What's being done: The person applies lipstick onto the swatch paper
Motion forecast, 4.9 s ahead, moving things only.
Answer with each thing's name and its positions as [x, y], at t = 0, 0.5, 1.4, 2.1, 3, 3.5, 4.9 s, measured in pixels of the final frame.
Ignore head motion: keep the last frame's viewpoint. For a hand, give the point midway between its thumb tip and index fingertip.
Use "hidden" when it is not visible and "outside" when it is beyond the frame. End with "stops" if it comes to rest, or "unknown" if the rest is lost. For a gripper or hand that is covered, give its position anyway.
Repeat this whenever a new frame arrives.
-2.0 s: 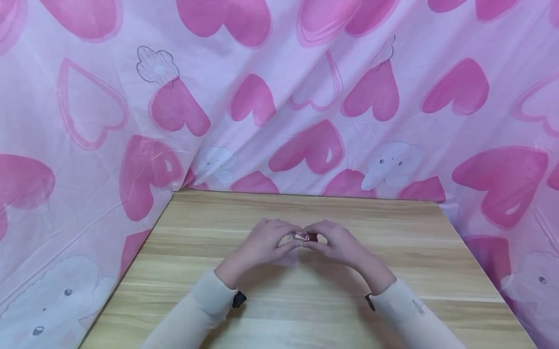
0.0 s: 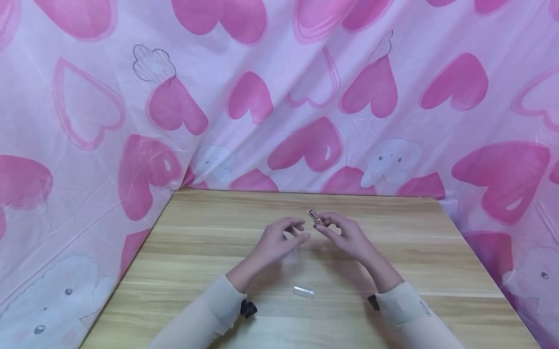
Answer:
red lipstick in metallic tube: [317, 220] [307, 219] [306, 218] [305, 216] [304, 215] [304, 214] [299, 231]
left hand: [309, 232] [310, 217] [308, 215] [306, 212] [306, 212] [305, 213] [274, 259]
right hand: [317, 225] [311, 225] [305, 225] [305, 223] [305, 223] [305, 223] [298, 235]

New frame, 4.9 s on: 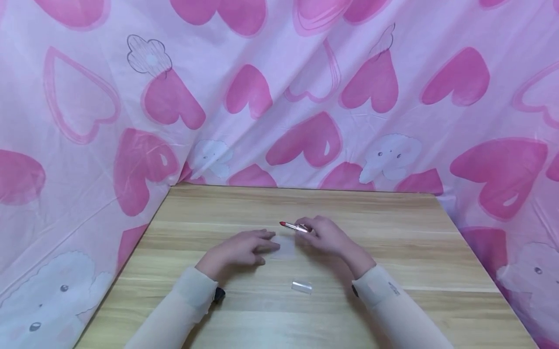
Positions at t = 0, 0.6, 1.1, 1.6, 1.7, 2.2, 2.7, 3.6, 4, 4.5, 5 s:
red lipstick in metallic tube: [298, 228] [295, 236] [292, 239] [292, 241] [292, 241] [292, 243] [291, 246] [296, 237] [296, 239] [295, 243] [295, 246]
right hand: [297, 231] [296, 240] [293, 243] [291, 245] [290, 245] [290, 247] [291, 250] [295, 242] [295, 243] [294, 247] [296, 251]

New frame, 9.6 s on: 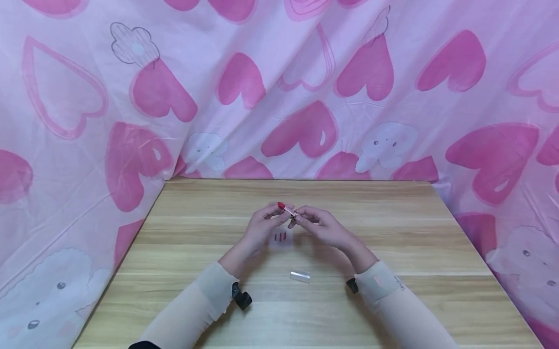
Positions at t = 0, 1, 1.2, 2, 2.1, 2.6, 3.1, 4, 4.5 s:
red lipstick in metallic tube: [292, 213] [293, 214] [293, 213] [293, 209] [294, 209] [301, 205] [301, 204] [303, 207] [301, 210]
clear lipstick cap: [300, 276] [300, 276] [300, 276] [300, 276] [300, 276] [300, 276] [301, 273] [276, 214] [276, 208]
left hand: [292, 212] [293, 212] [292, 209] [291, 206] [291, 206] [303, 249] [304, 277] [285, 214] [282, 209]
right hand: [294, 220] [296, 220] [296, 217] [296, 214] [296, 214] [303, 211] [303, 211] [306, 214] [305, 216]

